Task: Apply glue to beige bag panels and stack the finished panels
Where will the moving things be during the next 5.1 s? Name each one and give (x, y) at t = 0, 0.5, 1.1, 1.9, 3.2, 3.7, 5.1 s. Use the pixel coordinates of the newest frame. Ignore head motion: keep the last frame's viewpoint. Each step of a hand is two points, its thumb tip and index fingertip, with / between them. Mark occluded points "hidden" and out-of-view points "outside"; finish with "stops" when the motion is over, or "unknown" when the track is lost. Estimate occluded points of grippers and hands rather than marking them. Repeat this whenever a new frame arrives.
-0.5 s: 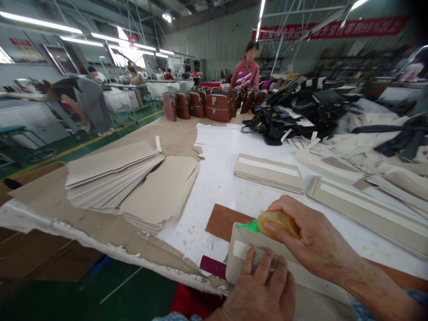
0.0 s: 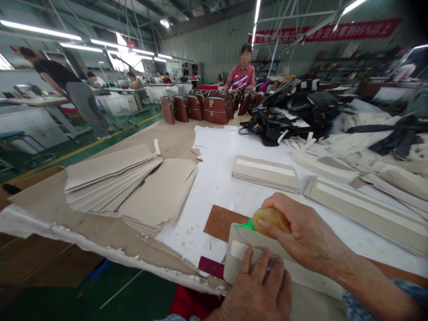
yellow glue bottle with green nozzle: (270, 221) (270, 219) (279, 221) (301, 225) (362, 245) (417, 267) (338, 236)
left hand: (290, 293)/(287, 273) (289, 292)/(285, 273) (289, 293)/(284, 274) (291, 298)/(283, 273) (308, 318)/(286, 272) (289, 309)/(284, 271) (294, 311)/(285, 271)
right hand: (261, 217)/(265, 219) (263, 214)/(265, 216) (270, 215)/(275, 217) (288, 218)/(296, 223) (342, 232)/(346, 238) (388, 247)/(393, 255) (323, 226)/(329, 232)

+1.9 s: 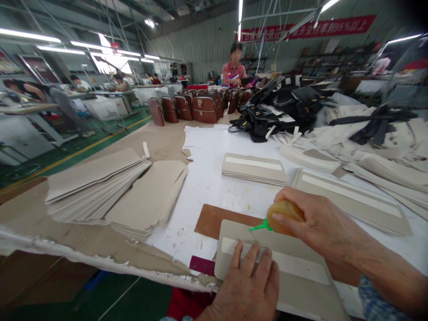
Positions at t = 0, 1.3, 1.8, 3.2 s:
yellow glue bottle with green nozzle: (284, 217) (340, 231) (387, 246) (318, 225)
left hand: (280, 287)/(273, 265) (294, 305)/(275, 263) (279, 299)/(274, 263) (283, 300)/(274, 263)
right hand: (272, 211)/(281, 215) (322, 220)/(327, 226) (362, 230)/(369, 238) (305, 216)/(311, 221)

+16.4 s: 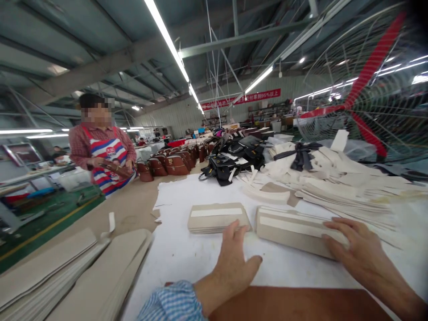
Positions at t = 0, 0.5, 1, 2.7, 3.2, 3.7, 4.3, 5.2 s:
yellow glue bottle with green nozzle: outside outside outside outside outside (376, 306) (217, 315) (178, 320)
beige bag panel with white strip: (301, 228) (296, 236) stops
beige bag panel with white strip: (217, 214) (219, 216) (217, 217) outside outside outside outside outside
left hand: (252, 256)/(243, 225) (198, 230)/(193, 226) (194, 221)/(190, 221) outside unknown
right hand: (322, 233)/(319, 227) (240, 225)/(244, 224) (240, 211)/(244, 215) unknown

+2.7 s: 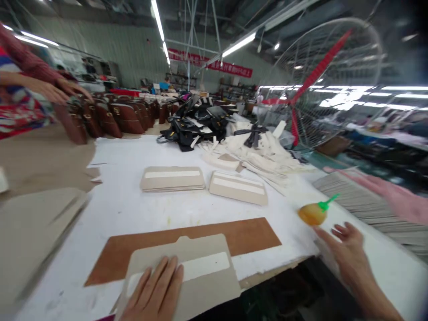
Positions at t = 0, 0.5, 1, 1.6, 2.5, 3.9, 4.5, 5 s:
yellow glue bottle with green nozzle: (313, 213) (315, 212) (273, 222) (172, 245) (132, 255) (144, 245) (145, 245) (149, 243)
beige bag panel with white strip: (181, 277) (186, 281) (192, 286) (192, 281) (187, 284) (190, 282) (191, 281) (189, 279)

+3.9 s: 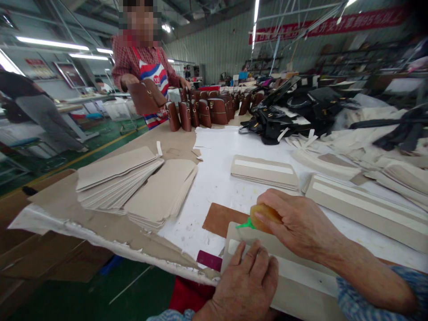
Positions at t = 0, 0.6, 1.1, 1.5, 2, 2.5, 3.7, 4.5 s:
yellow glue bottle with green nozzle: (265, 218) (264, 218) (270, 218) (281, 220) (302, 225) (332, 231) (361, 236) outside
beige bag panel with white strip: (282, 272) (281, 271) (282, 268) (283, 270) (285, 270) (282, 271) (279, 268) (275, 267)
left hand: (286, 301)/(275, 260) (285, 302)/(274, 259) (272, 271)/(272, 260) (275, 277)/(274, 260) (285, 298)/(274, 260) (285, 301)/(273, 259) (266, 277)/(270, 258) (265, 294)/(270, 256)
right hand: (259, 208)/(263, 215) (258, 208)/(261, 216) (259, 209)/(264, 217) (268, 209)/(276, 219) (284, 213)/(294, 224) (302, 216)/(312, 228) (317, 221)/(329, 237) (369, 236)/(373, 250)

